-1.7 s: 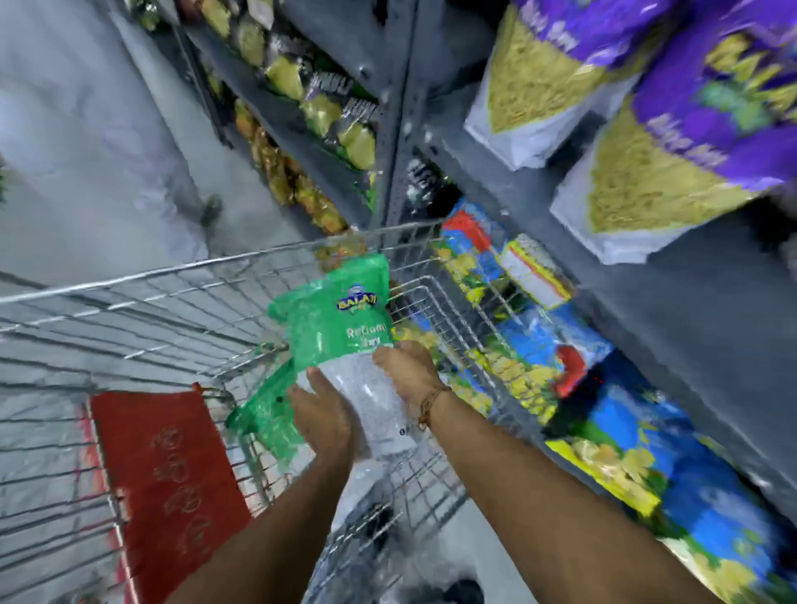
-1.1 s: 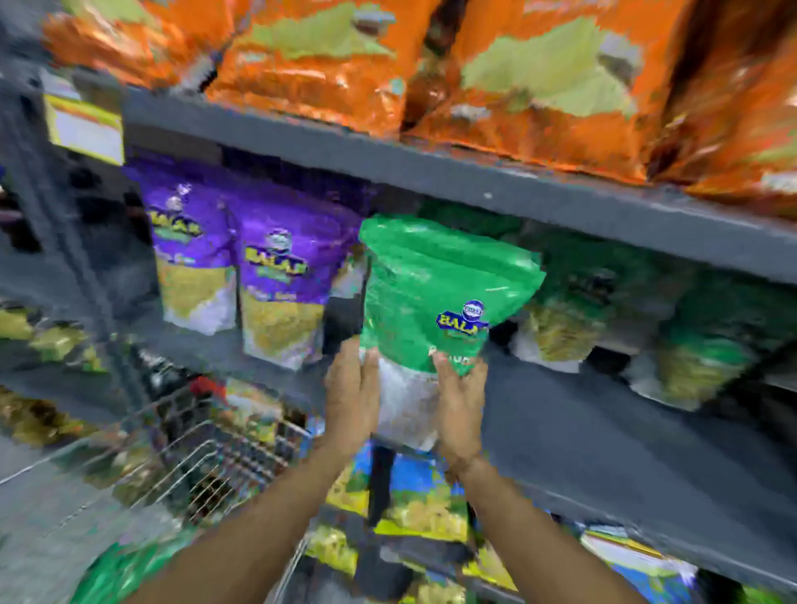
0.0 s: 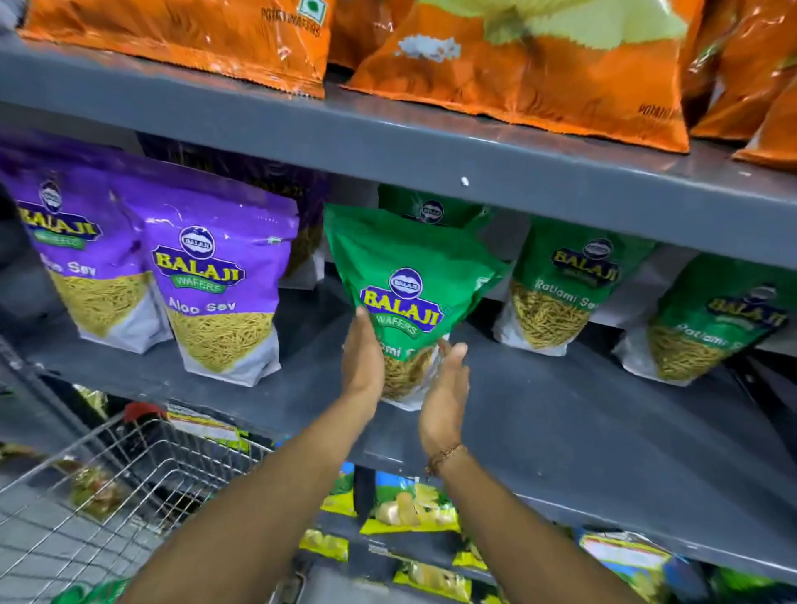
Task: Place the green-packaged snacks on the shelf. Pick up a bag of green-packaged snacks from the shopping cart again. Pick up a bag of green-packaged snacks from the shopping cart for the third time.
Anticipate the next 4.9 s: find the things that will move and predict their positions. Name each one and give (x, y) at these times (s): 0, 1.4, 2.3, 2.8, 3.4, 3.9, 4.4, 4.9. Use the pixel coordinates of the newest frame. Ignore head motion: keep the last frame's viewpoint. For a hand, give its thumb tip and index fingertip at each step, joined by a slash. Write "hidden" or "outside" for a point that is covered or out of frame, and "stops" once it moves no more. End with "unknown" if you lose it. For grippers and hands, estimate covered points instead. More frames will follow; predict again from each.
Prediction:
green Balaji Ratlami Sev bag: (405, 305) (388, 310) stops
green Balaji Ratlami Sev bag: hidden outside (597, 363) (607, 379) (631, 355) (619, 355) hidden hidden
left hand: (358, 310)/(374, 308) outside (530, 364)/(518, 358) (514, 335)/(546, 343) (580, 334)/(607, 354) (528, 343)/(540, 353) outside outside
right hand: (459, 343)/(429, 334) (149, 563)/(165, 545) (615, 405)/(626, 400) (699, 391)/(655, 408) (661, 393)/(639, 386) (640, 425)/(630, 417) (38, 567)/(35, 577) outside

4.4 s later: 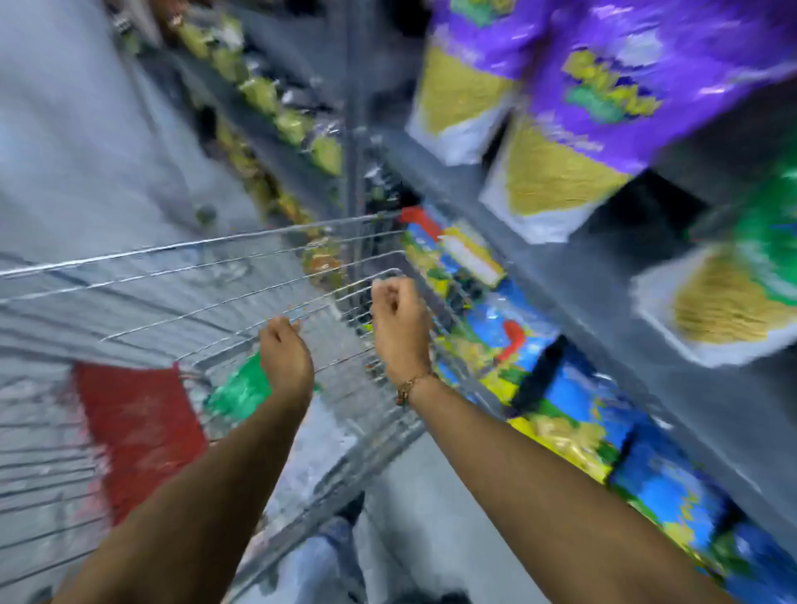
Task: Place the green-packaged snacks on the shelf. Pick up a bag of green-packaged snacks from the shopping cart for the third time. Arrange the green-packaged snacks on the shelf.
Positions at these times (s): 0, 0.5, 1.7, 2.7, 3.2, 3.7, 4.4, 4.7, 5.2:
green Balaji Ratlami Sev bag: (741, 274) (741, 274) (741, 274) (741, 274) (741, 274) (796, 244) outside stops
green Balaji Ratlami Sev bag: (280, 423) (299, 421) outside outside outside stops
left hand: (286, 323)/(309, 331) (274, 429)/(282, 436) outside outside outside (765, 179)/(771, 173) (788, 257)/(714, 257) outside outside
right hand: (376, 284)/(374, 289) (306, 402)/(317, 402) outside outside outside outside outside outside outside

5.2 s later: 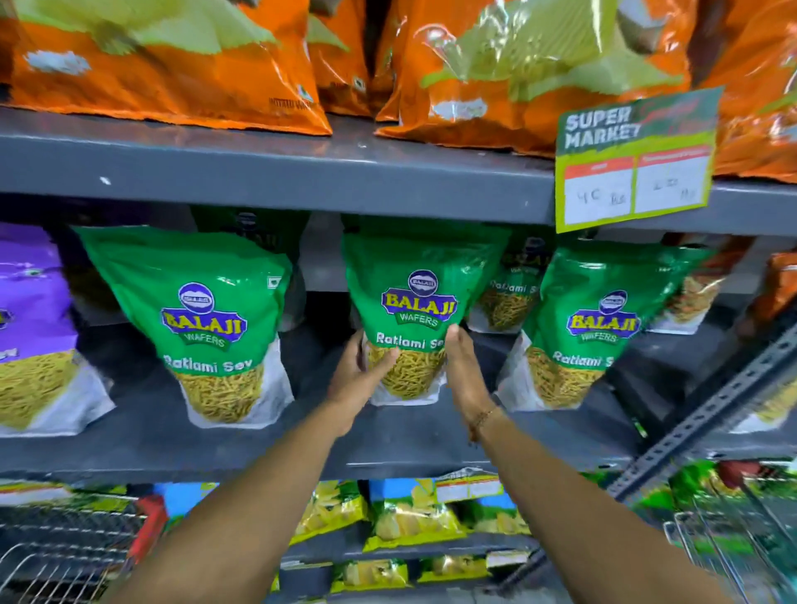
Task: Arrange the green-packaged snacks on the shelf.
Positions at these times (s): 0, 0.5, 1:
left hand: (403, 346)/(379, 327) (448, 381)/(439, 408) (548, 310)/(507, 297)
right hand: (450, 320)/(436, 318) (589, 361)/(560, 361) (666, 300)/(625, 304)

